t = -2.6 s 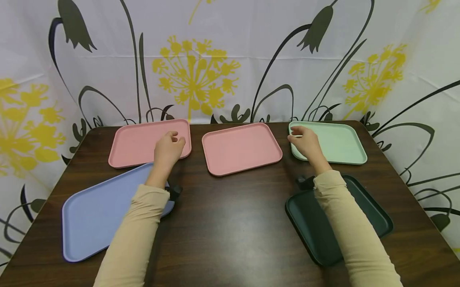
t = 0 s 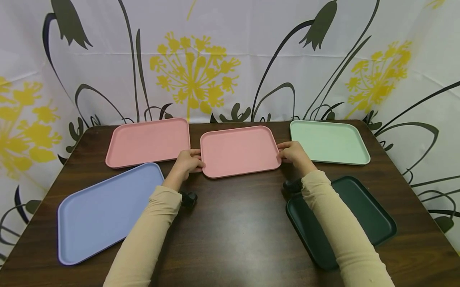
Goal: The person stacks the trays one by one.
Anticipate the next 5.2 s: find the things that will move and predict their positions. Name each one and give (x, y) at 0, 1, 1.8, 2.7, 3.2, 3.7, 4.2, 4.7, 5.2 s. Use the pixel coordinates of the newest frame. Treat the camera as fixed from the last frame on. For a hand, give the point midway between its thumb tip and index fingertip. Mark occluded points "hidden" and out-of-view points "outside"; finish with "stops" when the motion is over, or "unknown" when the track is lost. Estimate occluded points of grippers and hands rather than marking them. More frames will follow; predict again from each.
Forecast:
pink tray: (240, 151) (238, 152) (236, 163) (238, 167) stops
left hand: (195, 157) (191, 157) (189, 167) (191, 171) stops
right hand: (267, 152) (266, 151) (266, 160) (267, 166) (268, 167) (267, 166) (267, 166) (270, 162) (300, 142)

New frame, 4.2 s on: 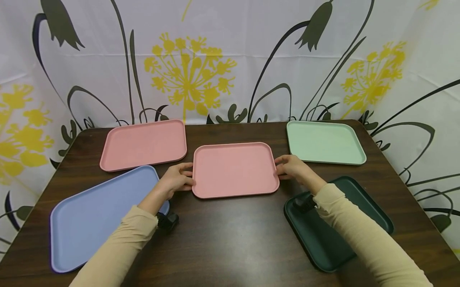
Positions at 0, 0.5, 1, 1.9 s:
right hand: (264, 167) (268, 163) (296, 143) (343, 145)

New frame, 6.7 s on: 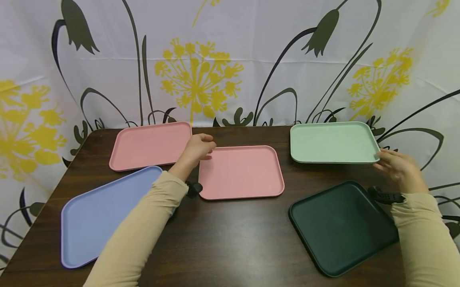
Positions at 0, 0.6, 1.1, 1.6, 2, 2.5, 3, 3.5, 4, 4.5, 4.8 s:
light green tray: hidden hidden hidden (308, 143) (301, 145) (294, 145) (285, 146) (270, 149) (255, 154) (245, 161) (242, 165)
left hand: (206, 141) (238, 141) (256, 151) (262, 152) (254, 151) (245, 150) (236, 151) (222, 156) (207, 158) (196, 164) (194, 166)

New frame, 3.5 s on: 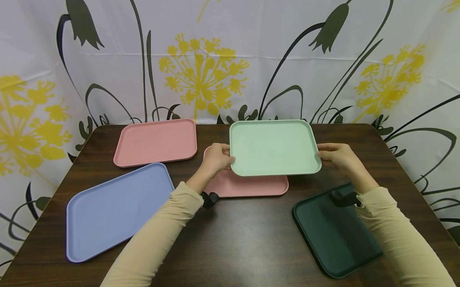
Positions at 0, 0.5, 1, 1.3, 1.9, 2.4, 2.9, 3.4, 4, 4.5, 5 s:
light green tray: (275, 147) (260, 152) (249, 160) (246, 163) (244, 167) stops
left hand: (226, 154) (211, 156) (200, 162) (198, 164) (196, 168) (196, 169) (197, 170) (196, 170) (176, 153) (141, 142) (119, 147)
right hand: (305, 149) (290, 154) (281, 162) (277, 166) stops

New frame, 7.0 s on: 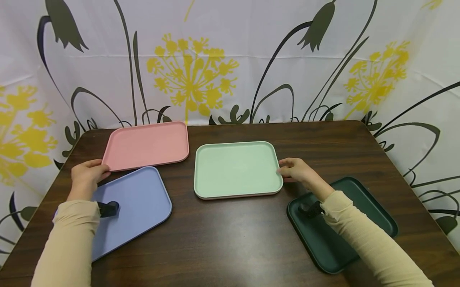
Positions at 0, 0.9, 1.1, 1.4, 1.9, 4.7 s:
left hand: (100, 164) (96, 157) (94, 157) (94, 155) (95, 152) unknown
right hand: (268, 166) (268, 166) (268, 166) (268, 167) (268, 166) (212, 137)

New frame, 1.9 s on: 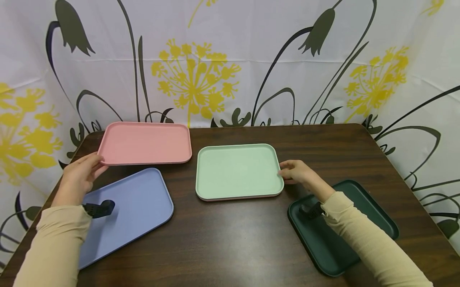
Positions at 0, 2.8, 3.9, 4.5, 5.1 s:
pink tray: (146, 143) hidden (160, 144) (173, 145) (180, 145)
right hand: (269, 168) (214, 138) (209, 143) (212, 143) (214, 149)

